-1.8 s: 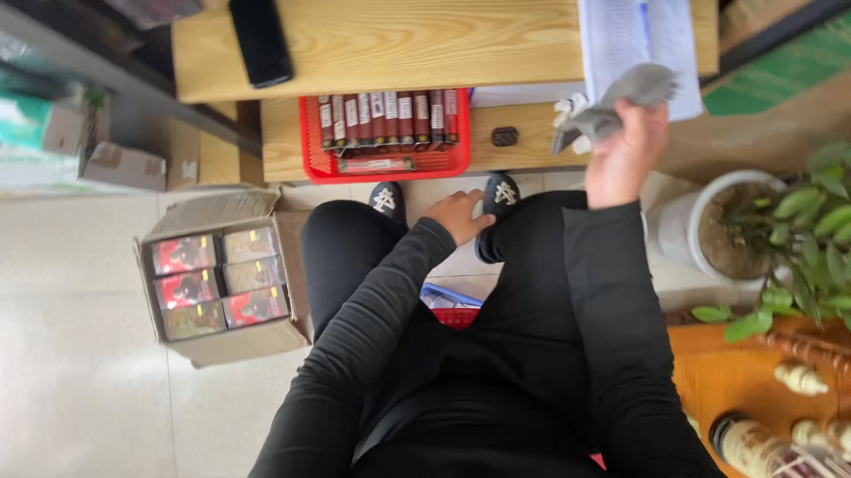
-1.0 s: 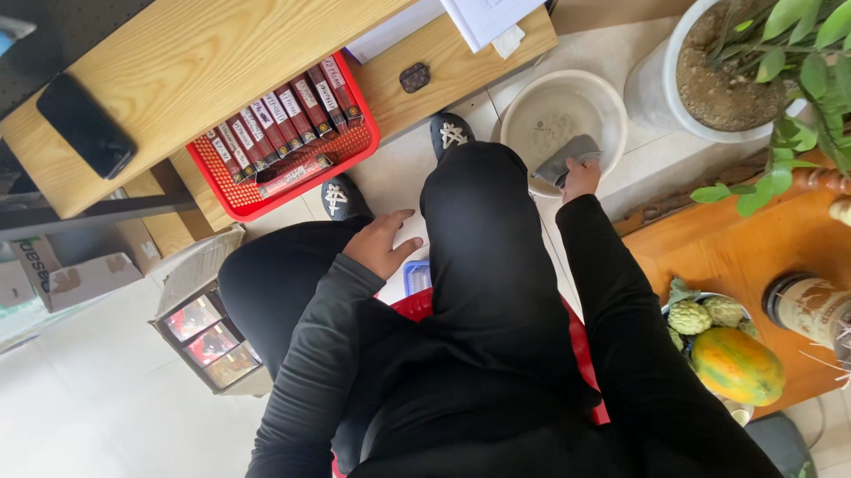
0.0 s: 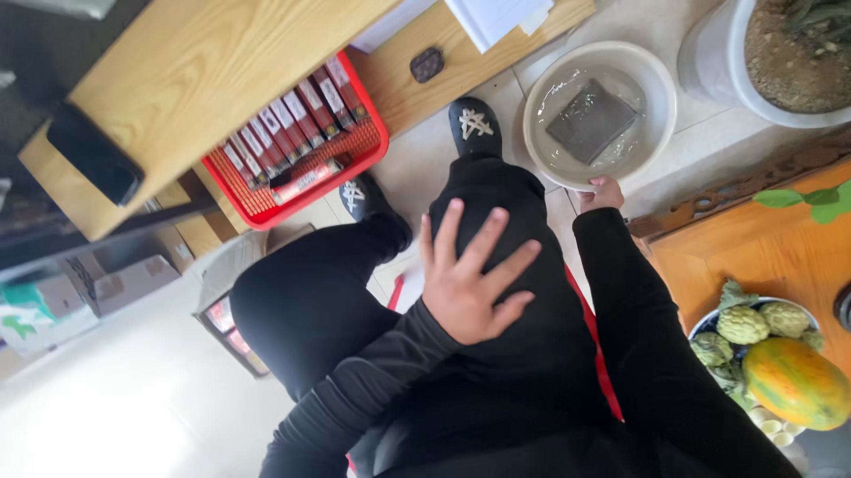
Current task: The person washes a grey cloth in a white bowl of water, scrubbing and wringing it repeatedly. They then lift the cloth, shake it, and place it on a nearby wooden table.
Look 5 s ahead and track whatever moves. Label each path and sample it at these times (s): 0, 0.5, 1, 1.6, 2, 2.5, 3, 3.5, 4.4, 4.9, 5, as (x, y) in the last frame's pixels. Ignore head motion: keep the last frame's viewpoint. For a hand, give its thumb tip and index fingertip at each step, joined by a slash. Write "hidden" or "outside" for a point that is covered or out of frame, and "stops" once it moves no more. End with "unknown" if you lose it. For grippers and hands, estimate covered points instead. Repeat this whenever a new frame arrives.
grey cloth: (590, 121) (609, 118) (635, 164) (379, 267) (341, 307) (372, 307) (374, 298) (360, 340) stops
white plastic bowl: (600, 117) (622, 117) (681, 142) (388, 237) (349, 276) (371, 285) (384, 265) (386, 260) (385, 265) (394, 253) (386, 262)
left hand: (534, 298)/(539, 247) (498, 332)/(504, 304) (347, 299)/(346, 281) (206, 380)/(215, 305) (226, 339)/(206, 299) (297, 268)/(257, 240) (284, 288)/(270, 248) (339, 326)/(307, 286) outside (327, 239)/(291, 210) (322, 250)/(277, 201)
right hand: (594, 179)/(603, 175) (637, 191)/(652, 182) (748, 274)/(766, 230) (518, 338)/(503, 299) (448, 310)/(453, 270) (435, 365)/(434, 342) (454, 346)/(460, 342) (355, 183)/(391, 193) (348, 192)/(371, 203) (369, 169)/(397, 184) (371, 167)/(388, 184)

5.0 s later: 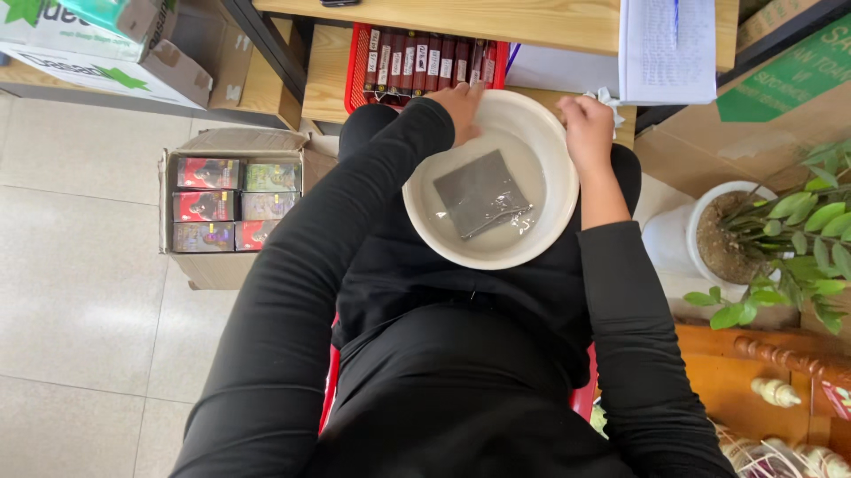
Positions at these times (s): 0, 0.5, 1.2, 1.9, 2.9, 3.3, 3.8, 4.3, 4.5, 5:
grey cloth: (480, 194) (480, 194) (480, 194) (467, 178) (487, 184) (490, 174) (481, 187) (482, 191) (484, 194) (487, 179)
left hand: (482, 130)/(480, 83) (488, 102)/(459, 101) (479, 106)/(462, 115) (457, 108)/(461, 84) (461, 159)/(461, 165) (477, 177)/(470, 151) (451, 178)/(452, 174) (483, 149)/(495, 159) (482, 152)/(492, 165) (483, 171)/(460, 148)
right hand: (564, 101)/(562, 119) (352, 251)/(354, 243) (397, 276)/(395, 281) (470, 197)/(469, 192) (511, 156)/(517, 161) (508, 153)/(522, 157) (498, 182)/(506, 184) (495, 141)/(487, 158) (493, 144)/(481, 159) (505, 168)/(514, 140)

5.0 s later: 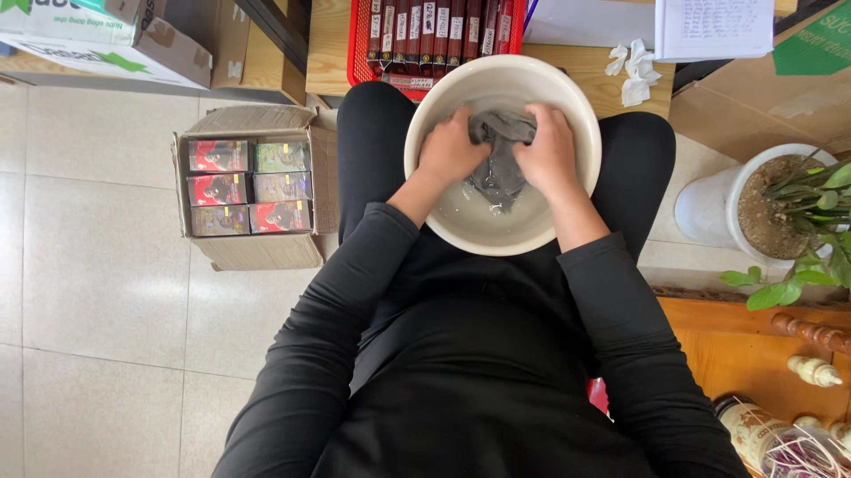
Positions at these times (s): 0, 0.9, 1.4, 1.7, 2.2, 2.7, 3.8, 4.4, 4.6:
grey cloth: (499, 157) (503, 159) (500, 162) (493, 166) (494, 153) (497, 155) (501, 178) (487, 168) (488, 154)
left hand: (494, 148)/(469, 122) (483, 165)/(471, 146) (498, 118)/(473, 119) (475, 140)/(467, 141) (480, 133)/(466, 127) (479, 142)/(460, 130) (495, 126)/(511, 144) (492, 110)/(491, 123) (471, 142)/(464, 127)
right hand: (519, 144)/(529, 111) (543, 117)/(546, 124) (525, 123)/(536, 123) (503, 148)/(521, 137) (515, 126)/(511, 124) (523, 143)/(536, 140) (515, 114)/(500, 131) (496, 126)/(488, 133) (500, 142)/(521, 112)

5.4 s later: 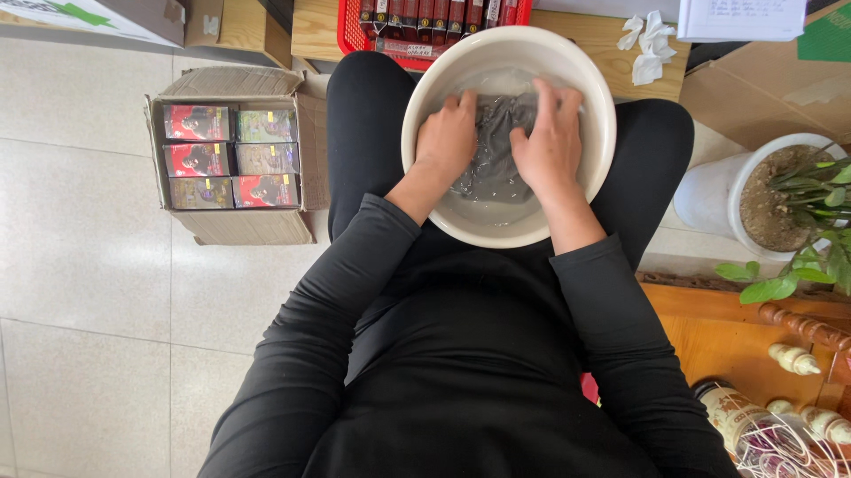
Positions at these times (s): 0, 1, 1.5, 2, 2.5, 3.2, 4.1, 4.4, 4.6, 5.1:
grey cloth: (495, 146) (504, 137) (507, 145) (504, 120) (499, 127) (498, 112) (498, 138) (506, 133) (502, 136) (500, 145)
left hand: (468, 131)/(466, 109) (497, 98)/(510, 122) (514, 101)/(517, 134) (487, 110)/(469, 101) (493, 86)/(468, 84) (485, 79)/(497, 105) (468, 122)/(462, 113) (486, 105)/(471, 93) (497, 98)/(501, 117) (497, 92)/(509, 118)
right hand: (520, 129)/(539, 86) (516, 99)/(506, 117) (527, 93)/(515, 110) (524, 131)/(536, 109) (507, 122)/(519, 112) (499, 117)/(492, 137) (525, 124)/(541, 123) (543, 101)/(536, 115) (514, 94)/(507, 112) (511, 102)/(503, 133)

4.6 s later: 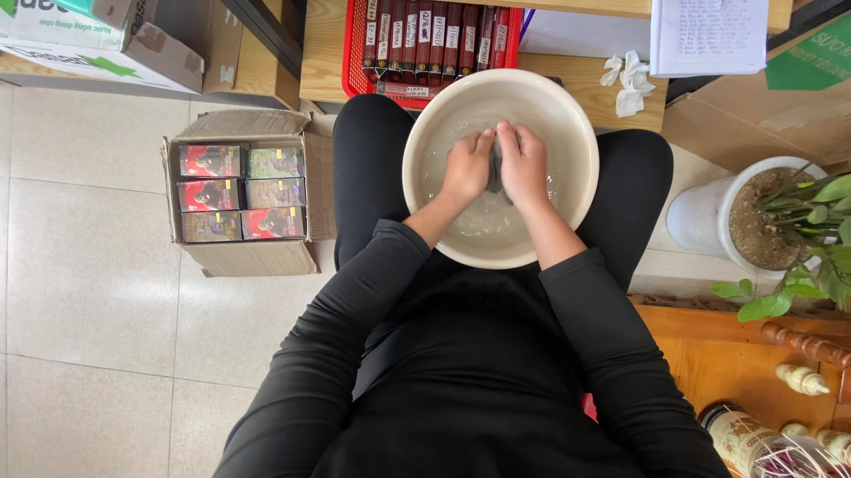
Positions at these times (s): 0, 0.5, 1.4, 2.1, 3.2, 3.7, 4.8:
grey cloth: (495, 165) (493, 173) (495, 174) (488, 186) (497, 176) (522, 152) (490, 160)
left hand: (488, 130)/(494, 148) (489, 125)/(501, 148) (479, 143)/(465, 144) (491, 121)/(497, 137) (471, 183)/(471, 167) (497, 158)/(513, 132) (457, 159)/(456, 156)
right hand: (503, 126)/(498, 143) (501, 134)/(495, 162) (496, 156)/(515, 154) (498, 140)/(489, 160) (512, 154)/(531, 130) (552, 133)/(551, 100) (503, 159)/(536, 155)

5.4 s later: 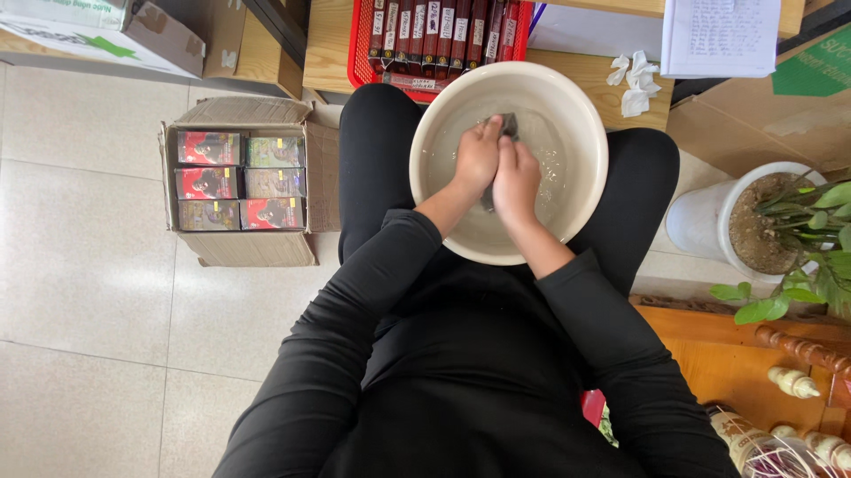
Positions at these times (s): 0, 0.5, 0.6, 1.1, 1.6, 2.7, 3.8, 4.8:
grey cloth: (497, 159) (507, 168) (506, 177) (500, 164) (505, 161) (489, 164) (507, 156) (495, 161)
left hand: (497, 119)/(507, 134) (512, 139)/(520, 160) (510, 142)/(514, 164) (475, 158)/(462, 140) (496, 124)/(496, 138) (494, 110)/(487, 127) (507, 126)/(507, 129) (495, 122)/(481, 116)
right hand: (505, 138)/(497, 150) (536, 110)/(518, 130) (528, 108)/(529, 133) (512, 168)/(533, 170) (534, 122)/(533, 139) (514, 128)/(508, 155) (529, 110)/(522, 131) (512, 128)/(528, 128)

